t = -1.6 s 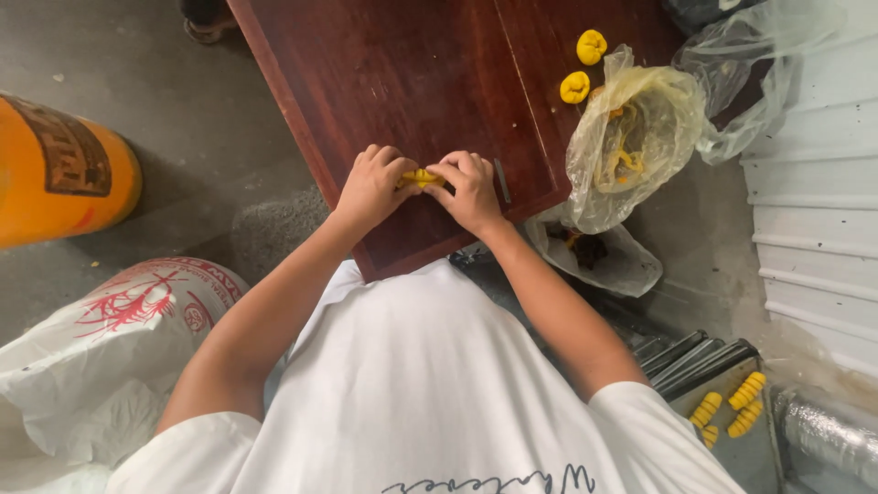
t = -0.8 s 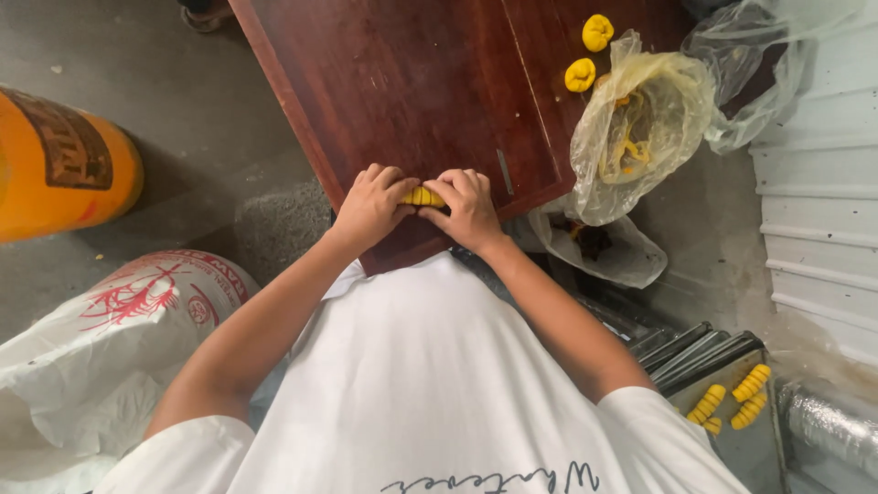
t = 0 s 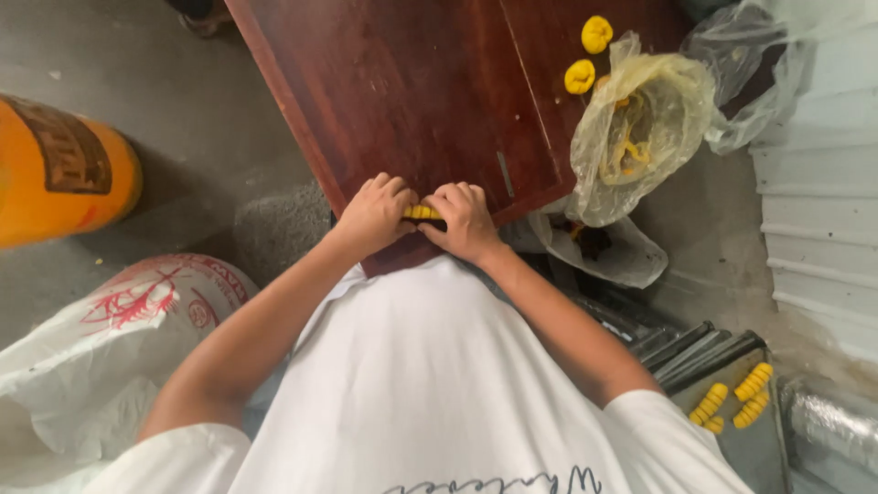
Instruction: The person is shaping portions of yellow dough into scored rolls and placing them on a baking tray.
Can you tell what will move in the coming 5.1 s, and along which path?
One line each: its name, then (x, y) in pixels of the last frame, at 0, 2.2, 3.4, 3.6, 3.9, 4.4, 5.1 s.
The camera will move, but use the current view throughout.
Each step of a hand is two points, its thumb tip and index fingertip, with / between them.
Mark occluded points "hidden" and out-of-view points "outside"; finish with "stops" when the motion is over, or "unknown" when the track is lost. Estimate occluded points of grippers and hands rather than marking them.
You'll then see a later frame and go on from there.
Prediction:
yellow dough piece: (423, 211) (729, 394) hidden hidden hidden hidden hidden
yellow dough piece: (580, 77) hidden (548, 95) (456, 151) (428, 158) (430, 162) (423, 154)
left hand: (410, 230)/(414, 202) (335, 214)/(328, 206) (411, 191)/(414, 173) (423, 191)/(427, 160) (423, 183)/(429, 131) (389, 161)/(376, 118) (388, 153)/(373, 117)
right hand: (423, 228)/(426, 201) (671, 396)/(686, 391) (555, 104)/(552, 99) (471, 153)/(466, 146) (434, 173)/(442, 137) (446, 125)/(457, 95) (417, 121)/(434, 87)

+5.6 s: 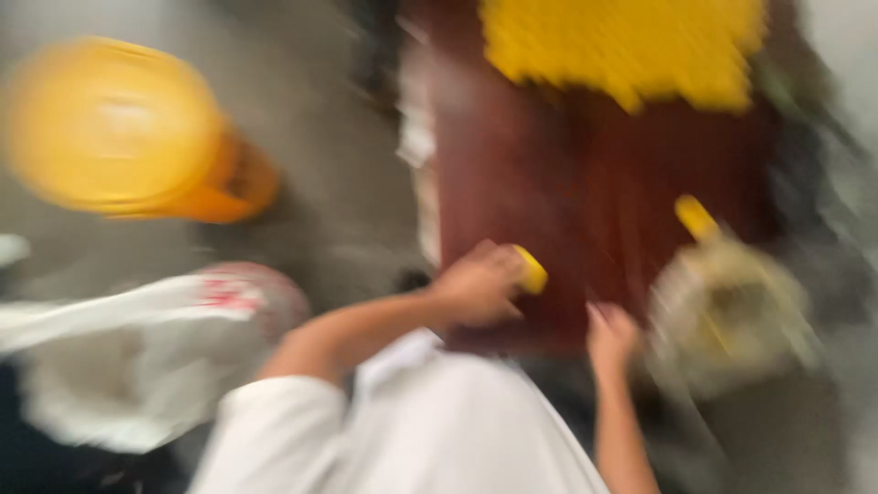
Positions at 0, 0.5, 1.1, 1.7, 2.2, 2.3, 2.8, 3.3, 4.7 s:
left hand: (515, 319)/(519, 278) (528, 324)/(544, 282) (526, 326)/(549, 288) (504, 296)/(524, 265) (503, 290)/(521, 264) (503, 289)/(520, 264) (504, 287)/(519, 268) (501, 281)/(514, 265) (511, 252)/(513, 246)
right hand: (591, 306)/(595, 309) (592, 320)/(599, 324) (590, 312)/(594, 310) (547, 286)/(553, 270) (544, 282)/(551, 267) (542, 287)/(546, 273) (536, 282)/(541, 268) (525, 310)/(524, 293) (522, 256)/(528, 253)

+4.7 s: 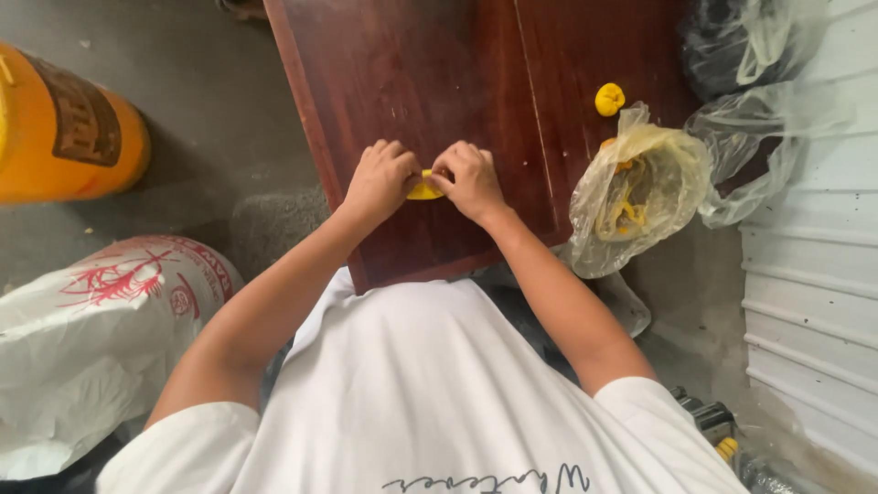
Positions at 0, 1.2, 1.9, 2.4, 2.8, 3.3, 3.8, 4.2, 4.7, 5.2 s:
yellow dough piece: (425, 187) (417, 202) (422, 222) (423, 217) (444, 245) (666, 441) (709, 474) hidden hidden hidden
yellow dough piece: (609, 99) (609, 99) (609, 99) (609, 99) (609, 99) (609, 99) (605, 97) (603, 96) (600, 94) (431, 124)
left hand: (417, 181)/(417, 173) (415, 223)/(419, 181) (415, 240)/(418, 212) (418, 229)/(418, 200) (423, 240)/(425, 198) (357, 253)/(344, 231) (386, 212)/(382, 201) (409, 188)/(405, 163) (412, 198)/(411, 174) (414, 190)/(416, 162)
right hand: (431, 182)/(436, 177) (427, 222)/(429, 187) (426, 238)/(428, 212) (423, 231)/(429, 204) (431, 256)/(437, 234) (618, 438)/(619, 431) (657, 455)/(672, 462) (726, 445)/(749, 451) (585, 121)/(601, 106) (449, 195)/(452, 175)

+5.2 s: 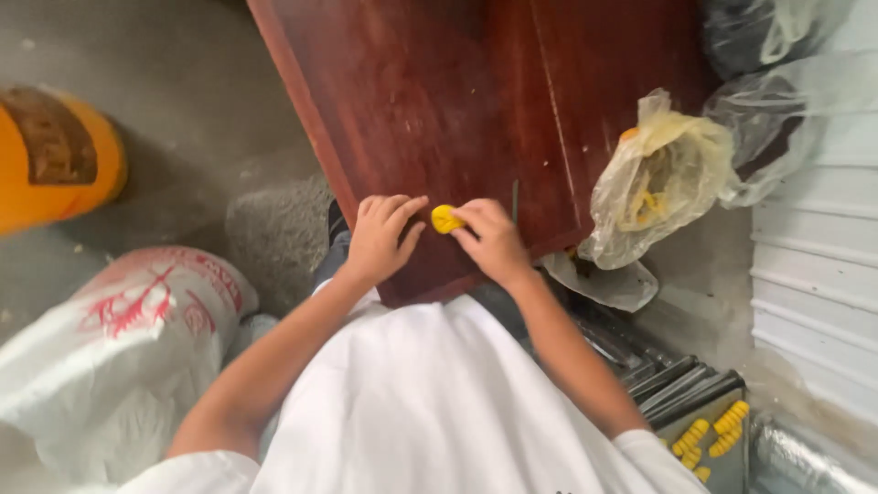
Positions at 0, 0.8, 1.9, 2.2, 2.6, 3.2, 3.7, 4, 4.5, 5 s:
yellow dough piece: (446, 218) (447, 238) (441, 223) (434, 227) (433, 234) (435, 241) (469, 240) (470, 241) (465, 238) (474, 230)
thin metal blade: (514, 200) (510, 190) (557, 199) (557, 199) (557, 199) (557, 199) (558, 180) (554, 199) (522, 231) hidden
left hand: (420, 223)/(419, 193) (431, 233)/(425, 217) (400, 207)/(387, 178) (398, 205)/(385, 177) (398, 201)/(385, 172) (401, 210)/(394, 182) (457, 266)/(462, 216) (470, 268)/(477, 213) (482, 285)/(481, 227) (452, 266)/(455, 216)
right hand: (459, 223)/(461, 203) (503, 203)/(519, 186) (448, 177)/(462, 147) (441, 182)/(453, 152) (430, 178)/(446, 147) (440, 187)/(461, 156) (554, 189)/(562, 192) (553, 203)/(563, 195) (525, 232)/(529, 223) (487, 240)/(489, 218)

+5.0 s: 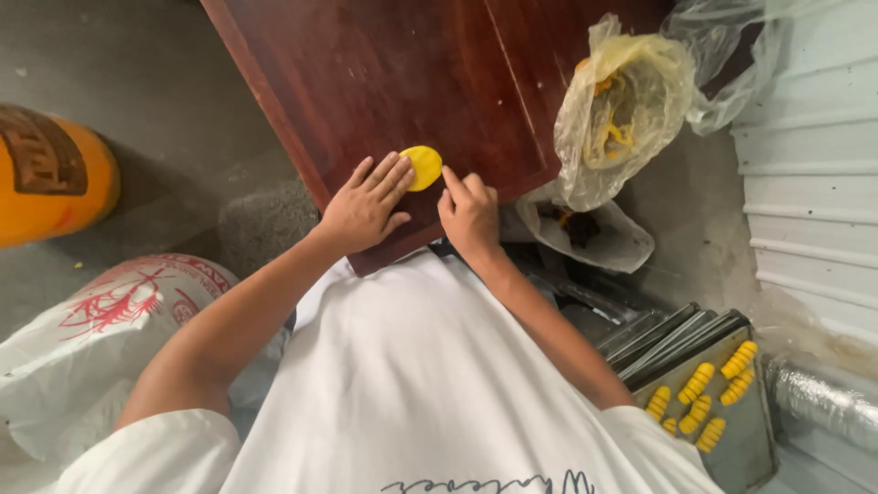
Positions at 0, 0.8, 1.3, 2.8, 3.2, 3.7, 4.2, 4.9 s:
yellow dough piece: (420, 167) (417, 165) (416, 170) (381, 169) (379, 190) (358, 171) (359, 158) (352, 184)
left hand: (412, 221)/(411, 171) (408, 208)/(406, 166) (405, 202)/(403, 166) (389, 169)/(397, 158) (398, 169)/(399, 157) (400, 186)/(395, 154) (399, 171)/(392, 158) (398, 211)/(398, 182)
right hand: (445, 193)/(443, 169) (437, 209)/(434, 186) (426, 196)/(425, 172) (433, 162)/(425, 154) (416, 167)/(411, 154) (410, 189)/(409, 155) (408, 176)/(409, 154) (412, 206)/(414, 181)

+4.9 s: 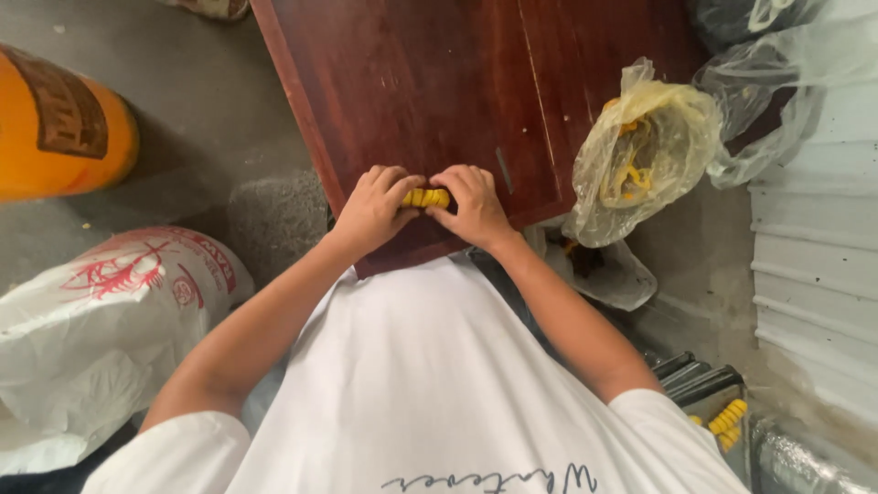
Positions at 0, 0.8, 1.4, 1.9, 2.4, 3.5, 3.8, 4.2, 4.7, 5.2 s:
yellow dough piece: (427, 198) (418, 196) (615, 291) (747, 448) (738, 442) (728, 440) stops
yellow dough piece: hidden hidden hidden hidden hidden outside outside (526, 49) (452, 207) (457, 216)
thin metal blade: (503, 170) (503, 170) (503, 170) (503, 170) (503, 170) (551, 127) (567, 149) stops
left hand: (415, 212)/(420, 185) (412, 210)/(416, 185) (386, 177)/(380, 146) (347, 187)/(340, 173) (386, 207)/(389, 187) (447, 119)/(457, 91) (524, 36)/outside (509, 65)/(518, 38) (436, 213)/(435, 194) (442, 220)/(442, 201)
right hand: (429, 209)/(434, 185) (426, 211)/(430, 187) (492, 260)/(500, 242) (728, 434)/(733, 436) (703, 429)/(707, 434) (514, 168)/(551, 144) (485, 279)/(500, 263) (593, 260)/(602, 253) (620, 176)/(638, 169) (635, 163)/(646, 159)

